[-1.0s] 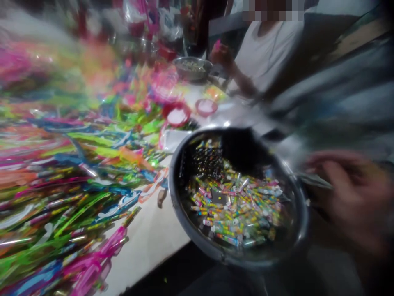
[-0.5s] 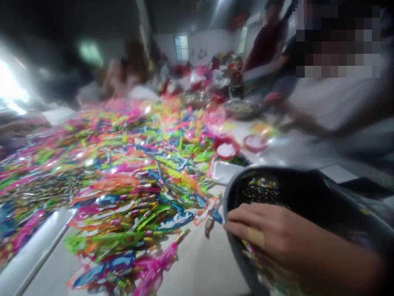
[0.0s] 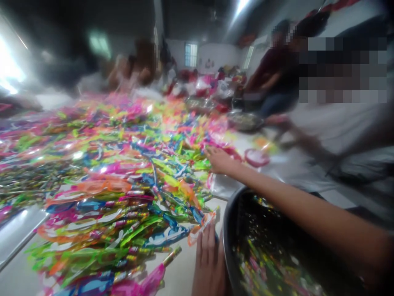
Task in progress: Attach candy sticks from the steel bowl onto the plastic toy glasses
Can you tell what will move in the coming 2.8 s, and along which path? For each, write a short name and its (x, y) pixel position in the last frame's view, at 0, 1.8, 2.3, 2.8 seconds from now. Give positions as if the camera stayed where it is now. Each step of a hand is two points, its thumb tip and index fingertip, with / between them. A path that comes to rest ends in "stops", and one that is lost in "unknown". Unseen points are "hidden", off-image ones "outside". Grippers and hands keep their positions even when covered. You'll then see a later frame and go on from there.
bunch of mostly green toy glasses: hidden hidden (180, 153) outside
pink and white toy glasses: hidden (215, 242) (184, 270) hidden

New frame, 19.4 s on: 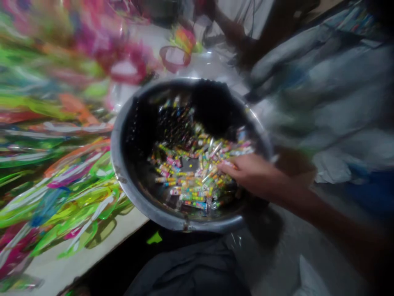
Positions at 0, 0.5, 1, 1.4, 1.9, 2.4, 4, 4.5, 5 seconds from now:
green toy glasses: hidden hidden hidden (76, 294) (75, 295) (78, 291) hidden hidden (92, 280)
handful of candy sticks: (227, 165) (206, 145) (230, 160) (220, 167) (201, 178) (191, 185) (192, 190) (189, 166) (200, 161)
right hand: (218, 163)/(229, 177) (199, 149)/(204, 156) (226, 146)/(215, 157) (216, 162)/(215, 174) (190, 191)/(199, 195) (178, 197)/(188, 193) (197, 202)/(195, 199) (171, 182)/(183, 184) (185, 177)/(181, 168)

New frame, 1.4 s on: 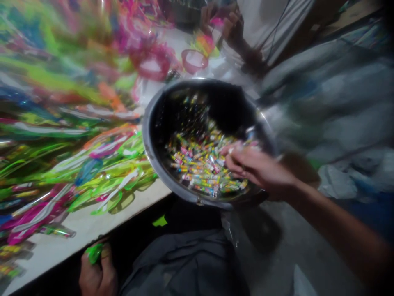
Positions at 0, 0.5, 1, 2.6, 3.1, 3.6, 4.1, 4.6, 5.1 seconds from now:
green toy glasses: (94, 253) (93, 254) (95, 252) hidden hidden (105, 246) (107, 244) stops
handful of candy sticks: (233, 154) (214, 164) (203, 170) (202, 177) (205, 152) (215, 148) (220, 139) (207, 139) (190, 173)
right hand: (229, 149)/(227, 161) (204, 172)/(210, 178) (192, 178)/(199, 178) (205, 188)/(204, 185) (190, 162)/(197, 168) (201, 159)/(197, 154) (209, 136)/(197, 126) (190, 146)/(187, 137) (189, 182)/(193, 184)

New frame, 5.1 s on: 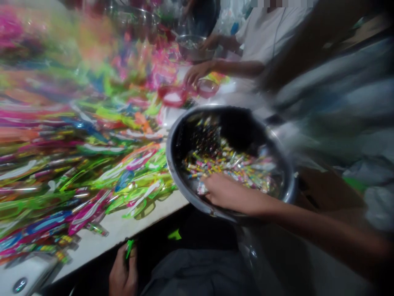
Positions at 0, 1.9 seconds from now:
handful of candy sticks: (204, 187) (240, 168)
right hand: (204, 195)/(208, 197) (223, 174)/(223, 170)

